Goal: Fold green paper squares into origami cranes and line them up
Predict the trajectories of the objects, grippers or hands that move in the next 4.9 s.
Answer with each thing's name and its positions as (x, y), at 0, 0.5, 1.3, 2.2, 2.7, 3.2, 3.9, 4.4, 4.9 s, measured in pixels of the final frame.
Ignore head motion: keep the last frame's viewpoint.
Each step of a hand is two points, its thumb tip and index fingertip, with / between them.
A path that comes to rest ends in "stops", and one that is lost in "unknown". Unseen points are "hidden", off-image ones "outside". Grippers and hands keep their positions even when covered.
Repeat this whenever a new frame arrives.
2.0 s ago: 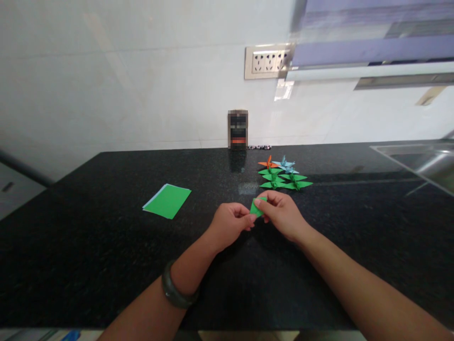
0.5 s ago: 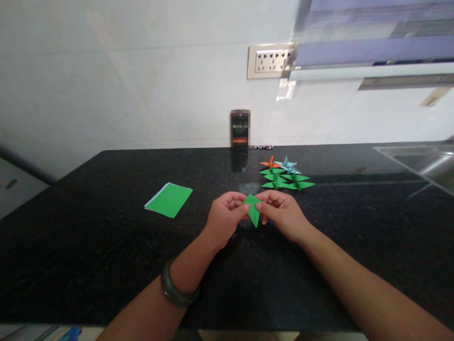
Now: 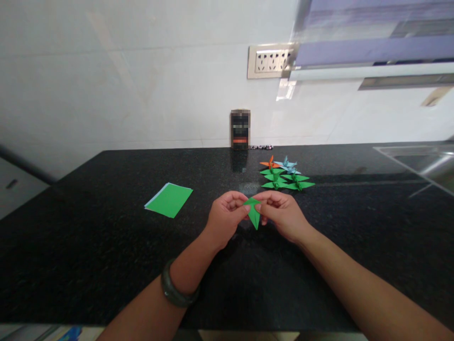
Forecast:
partly folded green origami paper: (253, 212) (254, 215) (251, 215) (254, 209) (244, 215) (254, 211) (255, 215) (251, 212) (250, 213)
left hand: (254, 207)/(247, 203) (254, 201)/(253, 210) (250, 203)/(248, 215) (256, 208)/(255, 216) (245, 198)/(244, 195) (258, 206)/(255, 206) (252, 206)/(249, 204) (252, 202)/(251, 209) (251, 205)/(250, 207)
right hand: (254, 207)/(253, 202) (258, 206)/(254, 209) (253, 206)/(254, 212) (254, 201)/(259, 211) (248, 217)/(246, 214) (252, 203)/(258, 205) (256, 207)/(256, 208) (253, 205)/(252, 207) (251, 207)/(251, 208)

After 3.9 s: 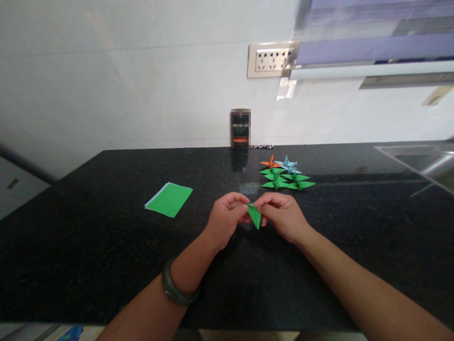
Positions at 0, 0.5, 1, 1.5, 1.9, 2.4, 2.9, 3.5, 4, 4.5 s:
left hand: (251, 206)/(248, 203) (251, 202)/(251, 209) (251, 205)/(250, 207) (255, 208)/(253, 208) (251, 209)/(255, 216) (251, 208)/(254, 216) (251, 210)/(253, 218) (252, 206)/(251, 212) (253, 205)/(250, 213) (249, 201)/(247, 215)

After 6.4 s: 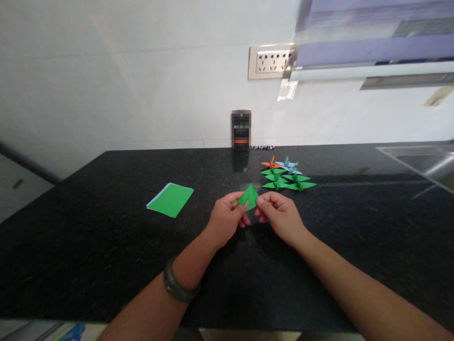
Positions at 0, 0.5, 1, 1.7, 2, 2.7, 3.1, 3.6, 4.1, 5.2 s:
partly folded green origami paper: (249, 198) (251, 197) (250, 196) (249, 195) (250, 196) (247, 196) (250, 199) (249, 205) (248, 208) (259, 211)
left hand: (253, 203)/(253, 198) (248, 200)/(255, 201) (249, 199)/(255, 200) (249, 199)/(253, 201) (251, 201)/(258, 200) (253, 204)/(255, 201) (245, 196)/(257, 202) (251, 203)/(257, 203) (250, 200)/(257, 199) (254, 203)/(262, 208)
right hand: (257, 199)/(258, 207) (263, 198)/(258, 187) (264, 198)/(257, 190) (263, 199)/(253, 190) (262, 199)/(256, 194) (257, 207)/(253, 204) (258, 204)/(253, 206) (254, 212)/(250, 214) (250, 220)/(246, 219) (257, 205)/(258, 209)

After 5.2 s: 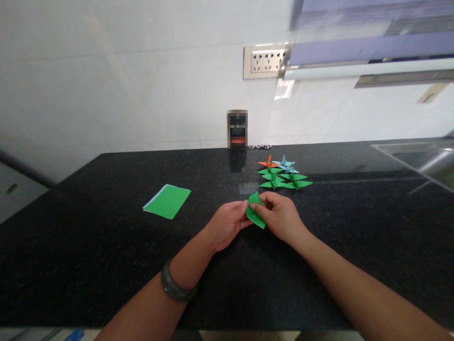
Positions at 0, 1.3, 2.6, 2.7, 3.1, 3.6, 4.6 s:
partly folded green origami paper: (255, 210) (252, 215) (248, 210) (248, 210) (245, 209) (247, 210) (247, 212)
left hand: (250, 202)/(259, 208) (259, 215)/(263, 213) (248, 207)/(251, 214) (247, 206)/(247, 218) (244, 204)/(246, 215) (246, 204)/(247, 215) (244, 200)/(247, 208)

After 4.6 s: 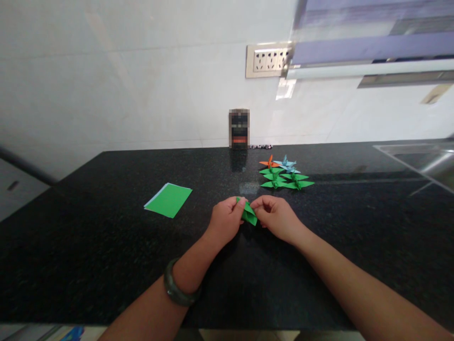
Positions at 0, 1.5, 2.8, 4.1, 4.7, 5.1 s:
left hand: (245, 199)/(248, 208) (256, 213)/(254, 204) (249, 197)/(256, 205) (254, 209)/(253, 209) (253, 211)/(254, 200) (259, 214)/(252, 197)
right hand: (255, 211)/(251, 212) (253, 203)/(248, 204) (256, 202)/(245, 202) (252, 206)/(249, 205) (253, 200)/(251, 205) (257, 195)/(256, 201)

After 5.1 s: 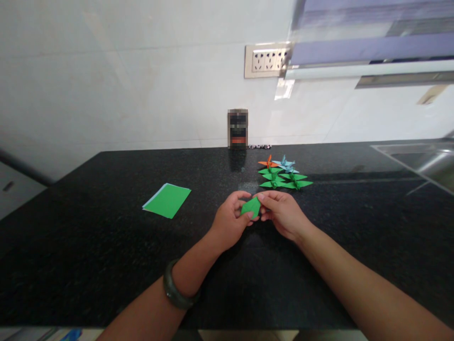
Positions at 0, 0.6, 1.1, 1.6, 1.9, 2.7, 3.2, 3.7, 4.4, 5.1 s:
partly folded green origami paper: (251, 207) (253, 209) (255, 206) (251, 203) (257, 201) (244, 207) (248, 201) (249, 198) (248, 202) (251, 199)
left hand: (258, 214)/(251, 198) (257, 208)/(255, 212) (258, 208)/(256, 211) (254, 205)/(252, 208) (254, 206)/(250, 214) (243, 193)/(251, 205) (259, 211)/(259, 207) (249, 198)/(251, 210) (250, 198)/(258, 206) (259, 209)/(260, 211)
right hand: (256, 195)/(255, 201) (256, 197)/(256, 202) (251, 199)/(258, 209) (254, 196)/(255, 208) (257, 193)/(267, 208) (253, 211)/(241, 210) (251, 208)/(250, 195) (258, 199)/(253, 191) (259, 197)/(250, 189) (256, 201)/(256, 197)

